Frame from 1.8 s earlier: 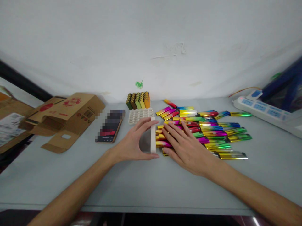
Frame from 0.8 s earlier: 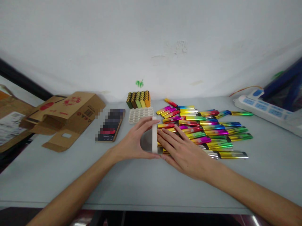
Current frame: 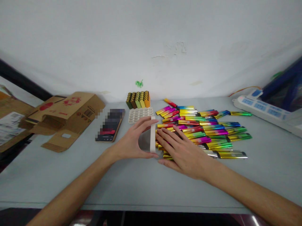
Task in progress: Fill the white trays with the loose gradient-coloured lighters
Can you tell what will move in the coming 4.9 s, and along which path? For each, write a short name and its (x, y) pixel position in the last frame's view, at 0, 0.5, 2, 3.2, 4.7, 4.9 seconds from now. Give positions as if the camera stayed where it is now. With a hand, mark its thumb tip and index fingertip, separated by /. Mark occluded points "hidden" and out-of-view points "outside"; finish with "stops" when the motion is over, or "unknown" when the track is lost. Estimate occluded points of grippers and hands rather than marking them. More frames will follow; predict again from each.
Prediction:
white plastic tray: (153, 134) (149, 134) (139, 138) (144, 116) (141, 125) (142, 126)
left hand: (158, 157)/(159, 122) (153, 155)/(156, 121) (146, 157)/(142, 130) (149, 123)/(151, 111) (143, 133)/(145, 119) (143, 134)/(147, 119)
right hand: (158, 163)/(155, 137) (160, 160)/(156, 139) (161, 160)/(156, 143) (162, 158)/(156, 144) (165, 157)/(157, 144) (165, 157)/(158, 144)

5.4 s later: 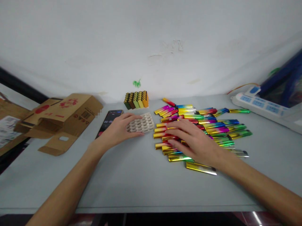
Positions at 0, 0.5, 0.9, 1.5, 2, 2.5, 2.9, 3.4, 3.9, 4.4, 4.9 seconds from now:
white plastic tray: (140, 123) (139, 124) (139, 124) (139, 125) (144, 124) (145, 124) (145, 124) (145, 124) (145, 124) (144, 124) (153, 123)
magenta and gold lighter: hidden hidden hidden hidden (187, 123) (194, 119) (199, 118) (196, 122) (199, 122) (195, 124) (185, 118)
left hand: (146, 133)/(142, 119) (138, 134)/(138, 118) (138, 136)/(136, 117) (138, 135)/(138, 119) (143, 134)/(142, 119) (145, 134)/(144, 119) (143, 136)/(137, 114) (142, 136)/(135, 116) (142, 136)/(137, 121) (142, 135)/(136, 122) (148, 135)/(140, 117)
right hand: (170, 142)/(164, 135) (188, 124)/(185, 122) (186, 128)/(180, 125) (181, 129)/(179, 125) (182, 126)/(182, 125) (195, 107)/(195, 104) (196, 103)/(193, 112) (181, 120)/(195, 132) (185, 121)/(197, 131) (180, 121)/(194, 133) (182, 122)/(179, 125)

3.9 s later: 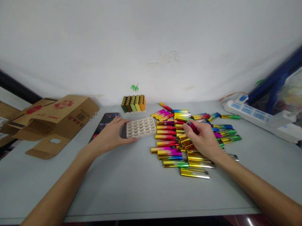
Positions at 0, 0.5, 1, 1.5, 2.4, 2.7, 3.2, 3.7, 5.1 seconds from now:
white plastic tray: (141, 127) (141, 128) (149, 127) (169, 144) (170, 146) (166, 139) (140, 121) (139, 122) (144, 128)
magenta and gold lighter: (193, 127) (189, 129) (180, 123) (168, 127) (164, 129) (152, 126) (125, 111) (126, 112) (129, 119)
left hand: (138, 140)/(133, 124) (138, 139)/(132, 126) (144, 139)/(137, 121) (164, 157)/(161, 133) (166, 157)/(164, 135) (160, 153)/(153, 133) (137, 132)/(130, 116) (137, 132)/(130, 117) (140, 139)/(132, 127)
right hand: (180, 126)/(191, 136) (175, 126)/(189, 137) (177, 126)/(174, 129) (167, 132)/(163, 125) (162, 137)/(159, 130) (180, 121)/(173, 117) (173, 132)/(169, 130) (172, 127)/(168, 124) (184, 112)/(182, 111)

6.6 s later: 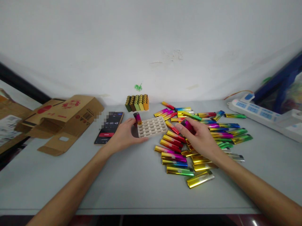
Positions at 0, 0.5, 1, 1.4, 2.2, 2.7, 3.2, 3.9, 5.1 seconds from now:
white plastic tray: (152, 127) (151, 124) (172, 143) (171, 143) (161, 133) (147, 126) (150, 129) stops
magenta and gold lighter: (138, 119) (135, 115) (160, 126) (159, 127) (142, 119) (133, 116) (136, 117) (136, 120) (136, 120)
magenta and gold lighter: (188, 126) (179, 124) (169, 128) (165, 132) (146, 123) (135, 118) (137, 121) stops
red and gold lighter: hidden hidden hidden hidden hidden hidden (168, 117) (170, 117) (177, 120)
left hand: (148, 137)/(141, 126) (147, 135)/(141, 122) (169, 155)/(164, 134) (171, 154)/(165, 135) (156, 146)/(149, 130) (143, 136)/(136, 124) (146, 139)/(137, 129) (146, 141)/(133, 133) (147, 140)/(136, 132)
right hand: (175, 124)/(186, 133) (176, 125)/(173, 123) (170, 132)/(166, 125) (164, 137)/(161, 130) (186, 119)/(184, 119) (176, 124)/(170, 119) (174, 123)/(169, 120) (174, 118)/(173, 117) (170, 116)/(179, 129)

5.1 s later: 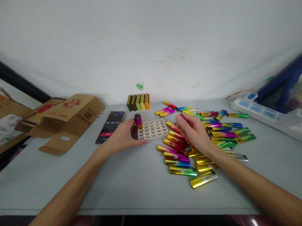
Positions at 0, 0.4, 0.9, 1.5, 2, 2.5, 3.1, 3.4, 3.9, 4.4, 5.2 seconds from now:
red and gold lighter: (181, 119) (184, 122) (181, 120) (143, 119) (139, 124) (139, 126) stops
magenta and gold lighter: (167, 113) (167, 113) (167, 113) hidden hidden hidden (168, 113) (170, 113) (173, 117) (175, 119) (179, 124)
left hand: (149, 140)/(137, 131) (149, 140)/(138, 131) (150, 140)/(138, 131) (148, 139)/(140, 129) (148, 141)/(142, 126) (148, 141)/(142, 128) (150, 141)/(141, 129) (150, 141)/(141, 130) (149, 141)/(140, 130) (150, 141)/(142, 129) (151, 140)/(142, 129)
right hand: (173, 115)/(182, 128) (174, 122)/(186, 131) (171, 118)/(177, 125) (142, 123)/(139, 118) (137, 126)/(136, 125) (138, 130)/(140, 125) (170, 113)/(167, 113) (171, 114)/(172, 112) (173, 113)/(169, 116) (168, 113)/(176, 128) (166, 120)/(178, 131)

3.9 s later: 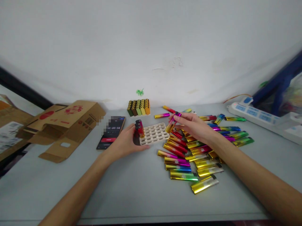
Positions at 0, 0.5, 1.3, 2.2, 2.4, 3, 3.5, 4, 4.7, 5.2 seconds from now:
magenta and gold lighter: (173, 122) (176, 124) (179, 129) (143, 131) (143, 133) stops
magenta and gold lighter: (162, 116) (162, 116) (162, 116) (162, 116) (162, 116) (162, 116) (160, 117) (165, 118) (169, 128) (169, 131)
right hand: (173, 118)/(169, 121) (169, 119)/(176, 133) (167, 126)/(178, 136) (141, 135)/(143, 136) (141, 137)/(142, 135) (140, 138)/(143, 137) (154, 122)/(156, 124) (168, 118)/(164, 118) (170, 122)/(168, 114) (165, 128)/(164, 132)

